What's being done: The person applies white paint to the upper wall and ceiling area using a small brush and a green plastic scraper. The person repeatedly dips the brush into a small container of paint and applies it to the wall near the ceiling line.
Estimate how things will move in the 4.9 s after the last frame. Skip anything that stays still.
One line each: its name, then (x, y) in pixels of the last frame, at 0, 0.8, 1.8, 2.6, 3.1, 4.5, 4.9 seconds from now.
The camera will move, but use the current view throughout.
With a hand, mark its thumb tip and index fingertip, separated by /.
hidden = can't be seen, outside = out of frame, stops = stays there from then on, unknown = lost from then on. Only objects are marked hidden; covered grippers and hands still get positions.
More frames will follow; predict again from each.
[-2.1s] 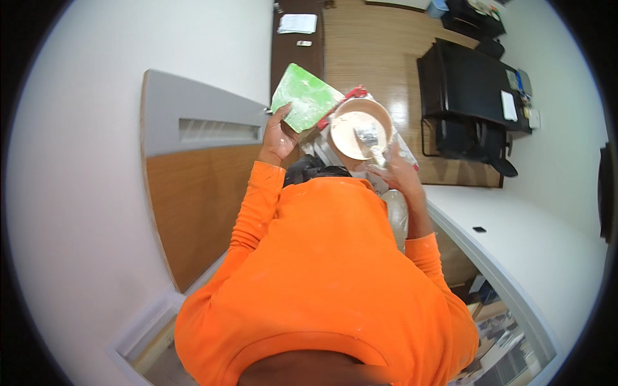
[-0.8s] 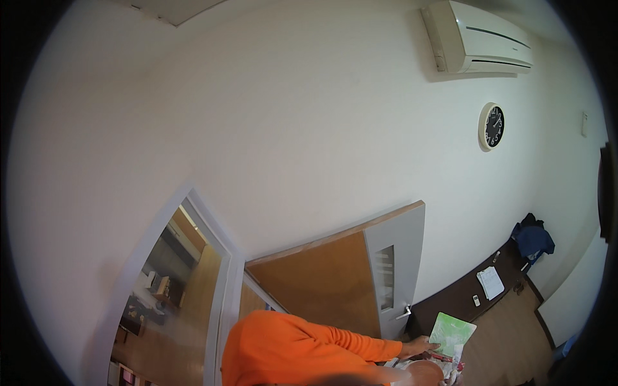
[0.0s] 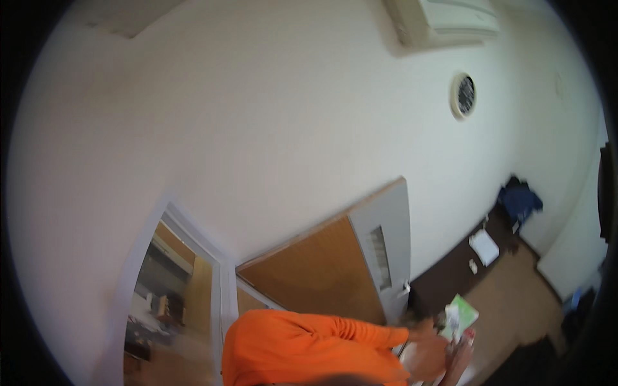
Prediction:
green plastic scraper: (461, 316) (460, 313) (466, 319) (473, 327) (458, 310) (461, 313) (443, 306)
small metal putty knife: (454, 322) (450, 354) (429, 364) (438, 373) (414, 364) (429, 375) (454, 373)
left hand: (440, 333)/(440, 326) (448, 319)/(446, 319) (452, 325)/(449, 325) (456, 331)/(455, 329) (447, 320)/(444, 322) (447, 319)/(443, 322) (438, 295)/(444, 291)
right hand: (452, 343)/(464, 337) (437, 363)/(435, 367) (415, 377)/(425, 373) outside (402, 375)/(405, 378) outside/(425, 382) outside/(448, 380)

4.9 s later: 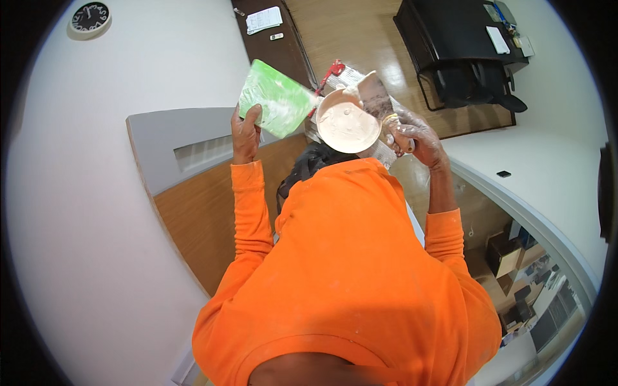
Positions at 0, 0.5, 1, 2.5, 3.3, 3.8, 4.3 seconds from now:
green plastic scraper: (276, 98) (299, 119) (267, 124) hidden hidden hidden hidden
small metal putty knife: (380, 104) (337, 113) (367, 122) hidden hidden hidden hidden
left hand: (258, 104)/(258, 93) (273, 112)/(279, 95) (246, 117)/(258, 104) unknown
right hand: (400, 130)/(387, 112) (361, 133)/(349, 110) (383, 130)/(380, 120) (287, 96)/(275, 90) (285, 107)/(271, 104) (304, 109)/(295, 102) (293, 109)/(286, 113)

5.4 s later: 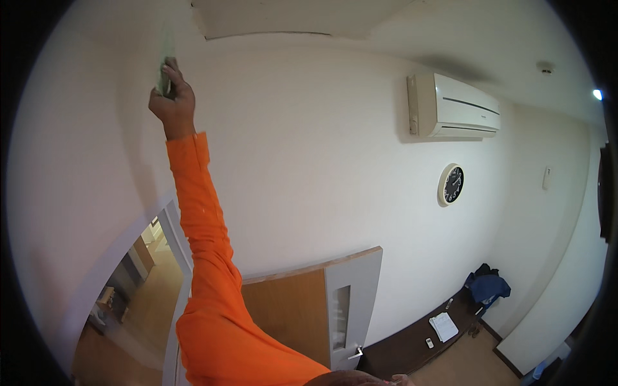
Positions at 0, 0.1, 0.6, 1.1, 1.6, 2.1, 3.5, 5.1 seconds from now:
green plastic scraper: (166, 60) (199, 92) (393, 268) (405, 371) (424, 377) outside outside outside
left hand: (163, 78)/(172, 61) (189, 94)/(198, 83) (368, 262)/(377, 256) (398, 360)/(402, 369) (414, 376)/(414, 385) outside outside outside
right hand: (391, 384)/(393, 380) (400, 383)/(405, 378) outside outside outside outside outside outside

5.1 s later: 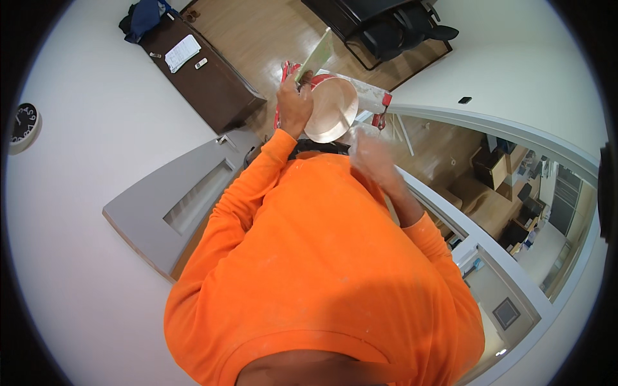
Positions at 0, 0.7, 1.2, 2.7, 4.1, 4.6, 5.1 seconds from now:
green plastic scraper: (316, 57) (308, 55) (288, 59) (267, 92) (268, 140) (283, 143) (283, 144)
small metal putty knife: hidden (310, 127) (315, 114) (315, 89) (310, 117) (311, 110) (307, 105)
left hand: (309, 75)/(308, 72) (297, 70)/(299, 77) (282, 73)/(289, 79) (246, 88)/(256, 75) (256, 136)/(267, 121) (265, 142)/(275, 118) (266, 143)/(275, 118)
right hand: (357, 145)/(359, 134) (315, 145)/(318, 147) (333, 135)/(324, 131) (334, 116)/(326, 94) (323, 135)/(322, 127) (323, 120)/(328, 115) (321, 122)/(323, 117)

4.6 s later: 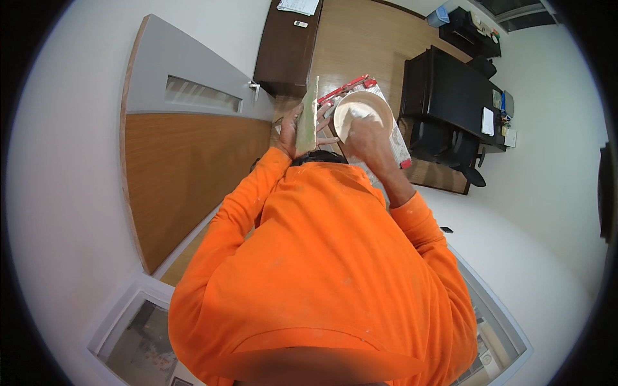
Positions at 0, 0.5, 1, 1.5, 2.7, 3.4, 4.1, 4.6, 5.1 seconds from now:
green plastic scraper: (308, 119) (308, 120) (308, 119) (311, 119) (337, 102) (93, 75) hidden hidden hidden
small metal putty knife: (353, 117) (354, 111) (360, 122) (368, 127) (378, 122) hidden hidden hidden hidden
left hand: (300, 103)/(320, 99) (300, 104)/(322, 98) (299, 106)/(320, 100) (303, 106)/(322, 100) (319, 83)/(336, 83) (78, 131)/(77, 109) unknown
right hand: (354, 131)/(359, 133) (351, 131)/(354, 131) (367, 133)/(370, 132) (375, 137)/(381, 137) (388, 154)/(389, 136) (382, 119)/(385, 109) (364, 81)/(365, 73) (375, 83)/(377, 78) (375, 77)/(372, 79)

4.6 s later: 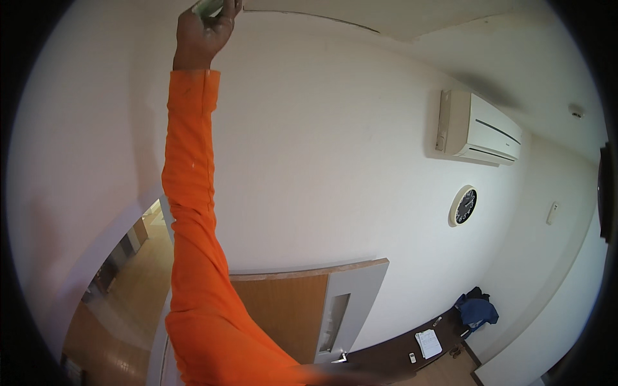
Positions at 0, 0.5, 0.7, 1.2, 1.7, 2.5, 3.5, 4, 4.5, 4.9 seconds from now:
green plastic scraper: (210, 7) outside (191, 7) (248, 36) outside (241, 50) (401, 207) (412, 67) (420, 57) (414, 61)
left hand: outside outside (177, 17)/(195, 3) (244, 39)/(240, 34) outside (221, 52)/(226, 48) (390, 212)/(392, 202) (406, 60)/(401, 52) (411, 45)/(404, 39) (408, 57)/(400, 48)

